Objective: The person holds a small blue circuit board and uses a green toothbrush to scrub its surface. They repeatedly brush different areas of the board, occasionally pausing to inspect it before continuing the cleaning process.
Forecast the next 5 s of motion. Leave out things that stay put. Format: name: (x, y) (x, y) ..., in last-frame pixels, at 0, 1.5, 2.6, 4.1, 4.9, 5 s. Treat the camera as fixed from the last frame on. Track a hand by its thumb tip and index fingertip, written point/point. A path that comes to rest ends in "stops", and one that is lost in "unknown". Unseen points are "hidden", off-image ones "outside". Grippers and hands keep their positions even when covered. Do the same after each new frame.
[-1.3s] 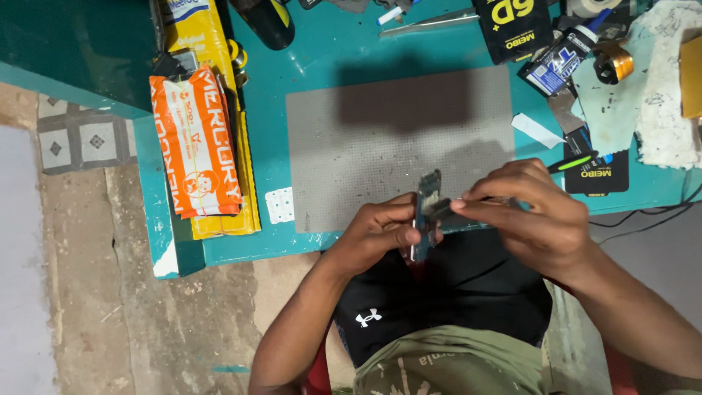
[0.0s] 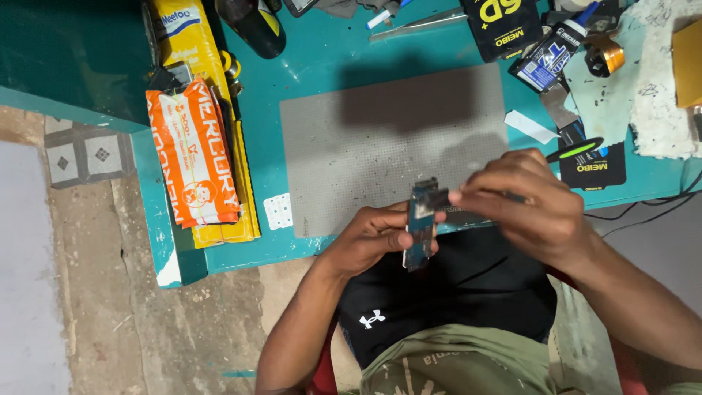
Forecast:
small blue circuit board: (420, 224) (409, 208) (407, 203) (396, 195) stops
green and black toothbrush: (516, 171) (487, 201) (504, 190) (475, 228) (466, 216) (465, 214)
left hand: (406, 237)/(432, 221) (395, 224)/(421, 200) (405, 219)/(420, 192) (401, 211)/(407, 181) stops
right hand: (482, 199)/(462, 195) (470, 222)/(446, 216) (459, 228)/(436, 213) (444, 223)/(437, 202) (442, 225)/(427, 208) (441, 224)/(427, 207)

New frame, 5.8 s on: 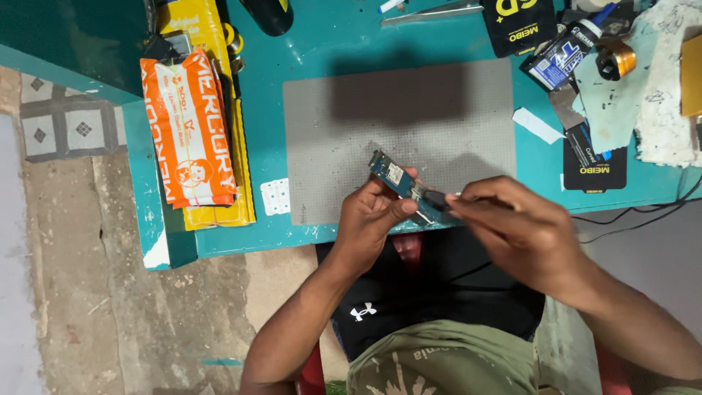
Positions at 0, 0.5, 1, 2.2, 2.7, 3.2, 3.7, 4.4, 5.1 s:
small blue circuit board: (404, 187) (405, 185) (404, 187) (404, 193) (415, 209) (416, 222) (417, 225) (422, 222) (412, 161)
green and black toothbrush: (491, 208) (499, 204) (519, 206) (494, 209) (508, 206) (504, 197) (522, 192) (515, 204) (499, 142)
left hand: (413, 202)/(416, 174) (414, 203)/(417, 175) (412, 200)/(415, 173) (414, 210)/(417, 177) (412, 226)/(425, 193) (407, 237)/(428, 208) (407, 238)/(431, 210) (416, 241)/(434, 216) (430, 180)/(409, 150)
right hand: (462, 221)/(449, 198) (472, 217)/(460, 197) (493, 212)/(480, 185) (454, 207)/(446, 197) (459, 242)/(453, 217) (453, 246)/(449, 225) (474, 229)/(469, 216) (475, 236)/(464, 219) (527, 137)/(542, 84)

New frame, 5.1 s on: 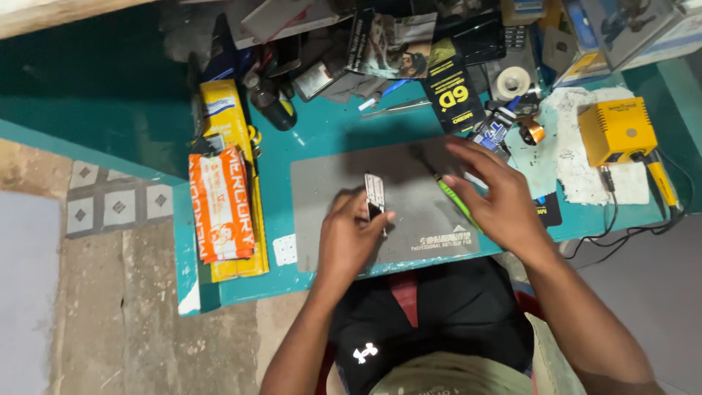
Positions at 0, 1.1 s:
small blue circuit board: (376, 203) (387, 189)
left hand: (391, 216)/(374, 195) (379, 204)/(353, 168)
right hand: (446, 179)/(450, 144) (495, 235)/(490, 219)

